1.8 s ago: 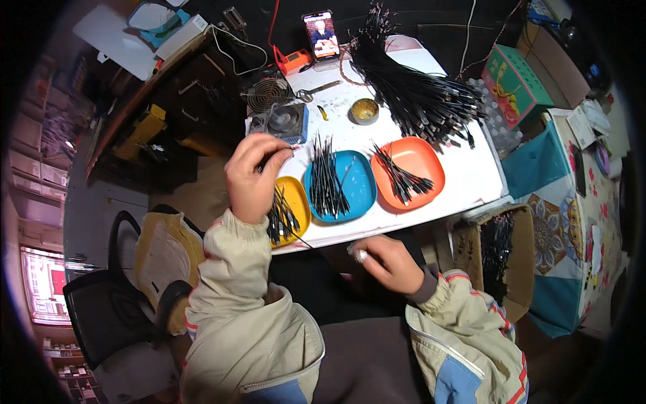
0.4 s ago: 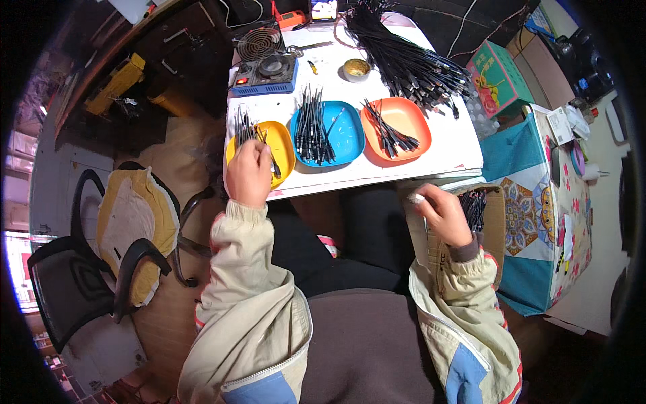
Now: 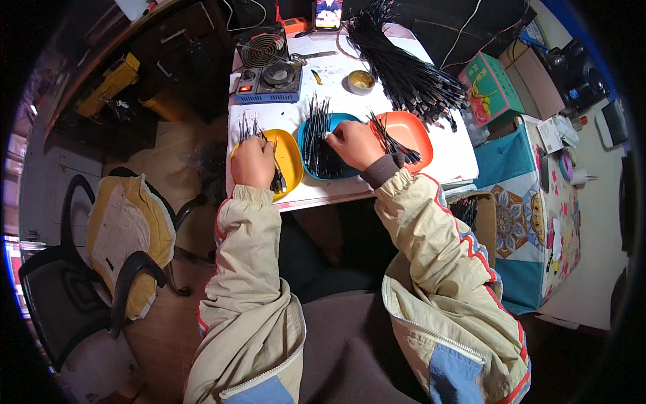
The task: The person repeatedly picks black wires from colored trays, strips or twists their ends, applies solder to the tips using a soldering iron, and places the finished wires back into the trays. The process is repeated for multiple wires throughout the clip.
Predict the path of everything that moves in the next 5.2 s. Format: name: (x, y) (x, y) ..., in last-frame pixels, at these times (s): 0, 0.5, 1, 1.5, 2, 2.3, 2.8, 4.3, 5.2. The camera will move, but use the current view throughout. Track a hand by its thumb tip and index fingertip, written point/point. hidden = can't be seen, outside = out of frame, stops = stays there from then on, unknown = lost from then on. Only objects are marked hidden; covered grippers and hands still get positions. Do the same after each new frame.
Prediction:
short black connector cable: hidden (268, 169) (321, 205) (337, 224) (352, 214) (356, 216) (353, 218) (359, 234) (358, 230)
short black connector cable: hidden (336, 156) (347, 222) (341, 221) (355, 214) (359, 215) hidden hidden hidden
left hand: (269, 143)/(262, 147) (263, 148)/(268, 148) (319, 188)/(329, 188) (329, 203)/(348, 206) (351, 215)/(360, 220) (351, 219)/(357, 215) (349, 222)/(351, 215) (355, 235)/(372, 239) (353, 234)/(367, 231)
right hand: (328, 138)/(338, 142) (336, 147)/(341, 159) (358, 240)/(358, 235) (354, 250)/(357, 239) (367, 214)/(366, 205) (375, 214)/(375, 206) (369, 219)/(365, 212) (372, 229)/(361, 225) (373, 219)/(367, 218)

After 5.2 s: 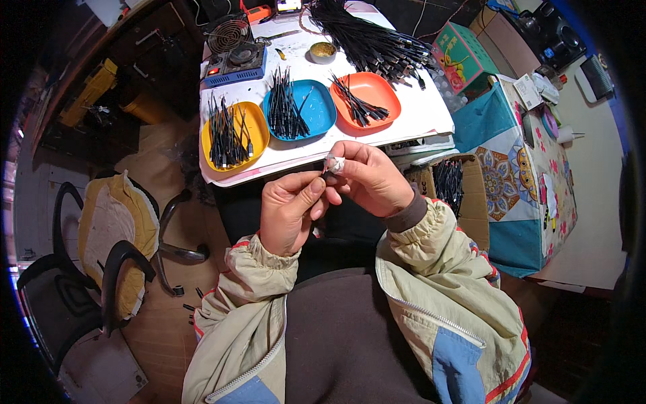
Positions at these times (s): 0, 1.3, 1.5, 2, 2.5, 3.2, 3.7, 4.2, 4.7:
short black connector cable: (323, 177) (293, 148) (297, 158) (308, 159) (320, 161) (316, 163) (304, 162) (294, 149) (270, 136)
short black connector cable: hidden (346, 123) (320, 151) (312, 167) hidden hidden hidden hidden hidden
long black USB cable: hidden hidden hidden hidden hidden hidden (370, 27) (368, 6) (285, 179)
left hand: (318, 181)/(333, 178) (291, 150)/(300, 145) (291, 145)/(300, 137) (305, 152)/(313, 143) (313, 163)/(326, 156) (313, 165)/(324, 170) (302, 163)/(312, 168) (295, 153)/(306, 154) (261, 122)/(273, 122)
right hand: (336, 163)/(331, 164) (342, 107)/(349, 111) (324, 159)/(331, 159) (325, 169)/(331, 162) (334, 147)/(327, 144) (325, 137)/(320, 144) (380, 30)/(383, 29) (386, 23)/(389, 22) (333, 234)/(338, 224)

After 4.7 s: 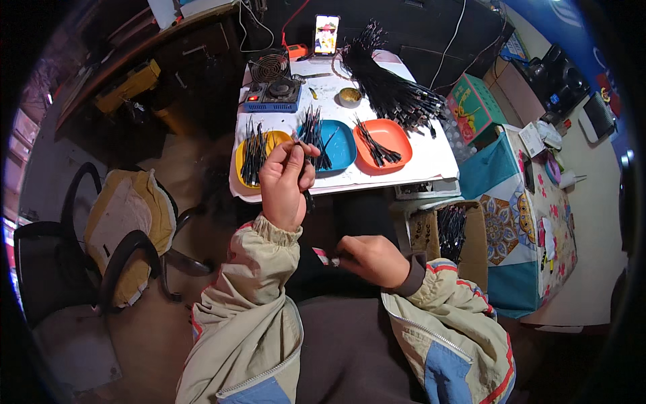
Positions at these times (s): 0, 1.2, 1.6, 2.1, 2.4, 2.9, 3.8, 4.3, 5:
short black connector cable: (302, 162) (336, 192) (337, 196) (342, 198) (342, 201) (347, 210) (342, 212) (343, 214) (352, 232)
left hand: (296, 148)/(306, 150) (333, 197)/(342, 195) (334, 200)/(340, 199) (339, 203)/(345, 204) (338, 206)/(347, 209) (342, 213)/(352, 215) (339, 215)/(345, 219) (340, 217)/(344, 225) (347, 234)/(352, 241)
right hand: (342, 255)/(348, 246) (347, 194)/(350, 189) (354, 195)/(354, 192) (355, 201)/(352, 193) (356, 195)/(348, 193) (352, 198)/(344, 196) (350, 199)/(348, 195) (365, 190)/(365, 199) (366, 234)/(364, 220)

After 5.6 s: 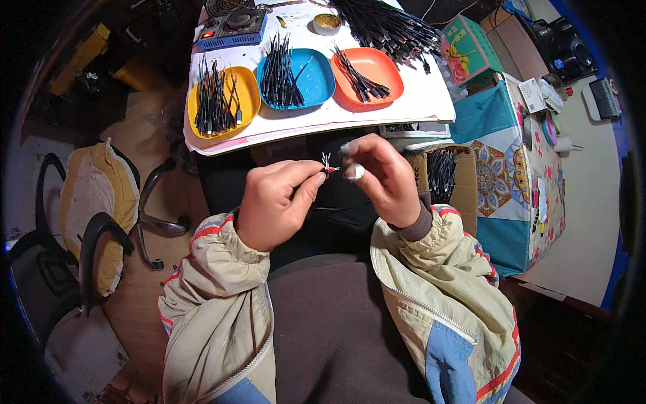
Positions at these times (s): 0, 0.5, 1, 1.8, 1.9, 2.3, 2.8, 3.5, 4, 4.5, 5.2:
short black connector cable: (326, 169) (333, 175) (324, 166) (305, 171) (313, 174) (326, 184) (325, 183) (333, 189) (332, 185) (332, 154) (328, 25)
long black USB cable: (338, 208) (338, 209) (337, 209) hidden hidden hidden hidden hidden hidden hidden (302, 111)
left hand: (319, 178)/(322, 171) (317, 188)/(326, 172) (319, 181)/(320, 168) (294, 170)/(307, 166) (297, 173)/(313, 171) (315, 181)/(327, 179) (318, 185)/(323, 179) (317, 184)/(330, 184) (324, 191)/(333, 178) (325, 158)/(330, 147) (322, 29)/(320, 25)
right hand: (348, 171)/(344, 159) (347, 173)/(339, 179) (332, 171)/(334, 168) (369, 161)/(371, 146) (362, 171)/(363, 147) (341, 186)/(340, 174) (346, 188)/(350, 170) (347, 187)/(348, 171) (343, 184)/(339, 174) (343, 155)/(339, 145) (309, 165)/(296, 170)

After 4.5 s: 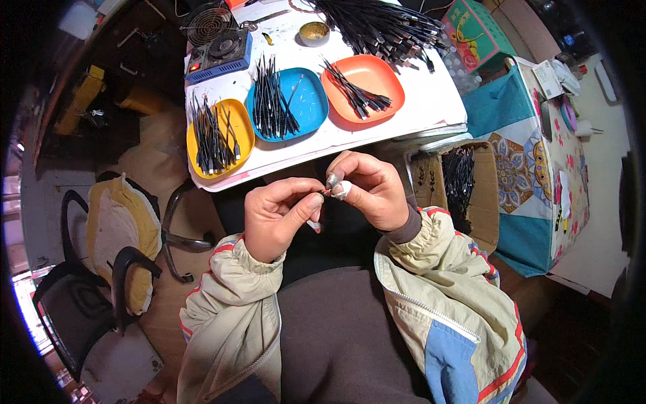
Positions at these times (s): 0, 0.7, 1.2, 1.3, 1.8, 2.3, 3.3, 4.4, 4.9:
short black connector cable: (325, 192) (312, 38) (312, 34) (312, 34) (312, 31) (223, 45) (216, 54) (216, 52) (165, 84)
long black USB cable: hidden (296, 141) (305, 155) (307, 154) (311, 146) (269, 160) (219, 189) (219, 188) hidden
left hand: (317, 199)/(322, 185) (307, 44)/(304, 40) (307, 42)/(308, 42) (308, 42)/(309, 42) (308, 33)/(309, 30) (219, 48)/(218, 43) (210, 56)/(211, 52) (210, 53)/(212, 49) (158, 96)/(154, 91)
right hand: (337, 192)/(332, 180) (313, 191)/(301, 196) (319, 198)/(307, 200) (319, 199)/(307, 200) (319, 197)/(309, 199) (312, 205)/(303, 205) (310, 203)/(301, 202) (310, 201)/(302, 201) (326, 83)/(323, 79)

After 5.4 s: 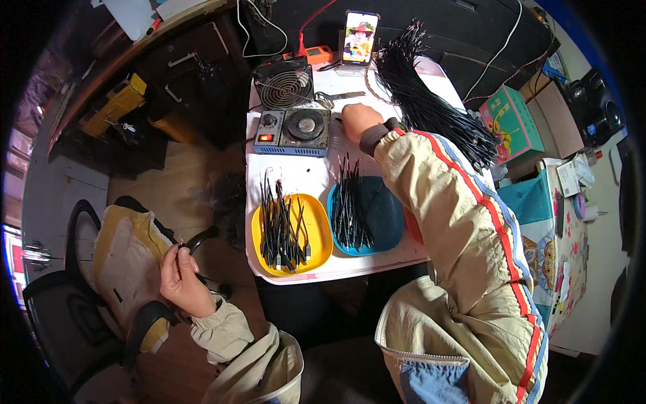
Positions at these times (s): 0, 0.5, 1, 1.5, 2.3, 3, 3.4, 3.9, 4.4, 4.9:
short black connector cable: (182, 245) (207, 238) (219, 236) (224, 236) (227, 236) (228, 236) (228, 235) (229, 236) (229, 236) hidden
small yellow-handled scraper blade: (339, 119) (342, 109) (344, 111) (331, 116) (313, 120) (313, 122) (315, 126) (317, 128) (324, 126) (335, 132)
left hand: (182, 250)/(179, 243) (208, 245)/(205, 238) (219, 241)/(216, 235) (223, 242)/(221, 235) (226, 243)/(224, 237) stops
right hand: (346, 125)/(350, 122) (354, 106)/(354, 108) (355, 108)/(355, 105) (347, 113)/(344, 109) (324, 116)/(322, 110) (327, 117)/(324, 113) (327, 121)/(323, 116) (330, 124)/(327, 119) (334, 123)/(332, 120) (355, 140)/(349, 134)

